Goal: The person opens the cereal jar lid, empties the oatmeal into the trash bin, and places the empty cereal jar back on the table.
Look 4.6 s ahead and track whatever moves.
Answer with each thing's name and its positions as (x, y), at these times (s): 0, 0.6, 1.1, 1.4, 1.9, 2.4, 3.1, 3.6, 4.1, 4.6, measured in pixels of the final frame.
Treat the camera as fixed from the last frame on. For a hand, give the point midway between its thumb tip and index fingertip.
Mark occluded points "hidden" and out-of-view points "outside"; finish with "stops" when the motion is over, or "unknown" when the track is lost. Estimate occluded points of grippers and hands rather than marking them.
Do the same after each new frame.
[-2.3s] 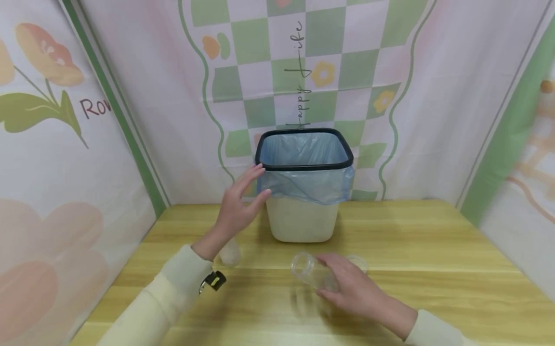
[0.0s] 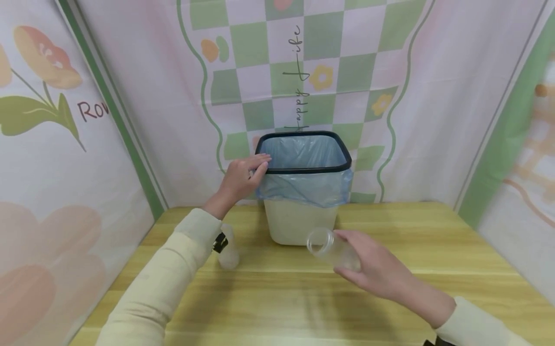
clear plastic cereal jar: (336, 250) (354, 225) (371, 193) (377, 167) (363, 138) (347, 126) (330, 128) (325, 134) (321, 136) (319, 135)
right hand: (348, 252) (365, 228) (382, 196) (389, 171) (379, 143) (365, 129) (346, 128) (338, 136) (333, 134) (332, 134)

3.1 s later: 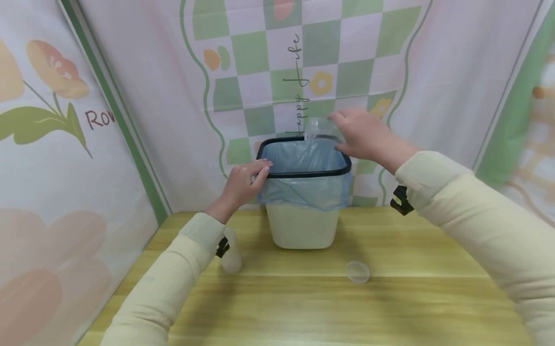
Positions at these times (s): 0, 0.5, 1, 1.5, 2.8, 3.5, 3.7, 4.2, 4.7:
clear plastic cereal jar: (330, 132) (324, 138) (320, 140) (319, 139) (318, 138) (318, 137) (317, 136) stops
right hand: (345, 132) (337, 139) (332, 137) (332, 138) (329, 138) (322, 140) stops

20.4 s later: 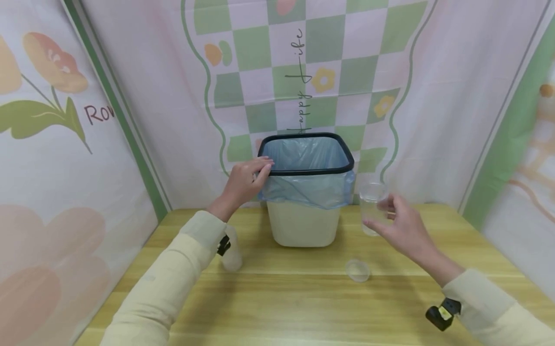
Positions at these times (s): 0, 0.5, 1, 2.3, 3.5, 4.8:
clear plastic cereal jar: (374, 208) (365, 224) (351, 242) (333, 258) (333, 262) (335, 263)
left hand: (283, 165) (283, 164) (284, 165) (283, 165) (283, 164) (260, 171)
right hand: (382, 213) (372, 229) (358, 243) (341, 258) (342, 262) (352, 255)

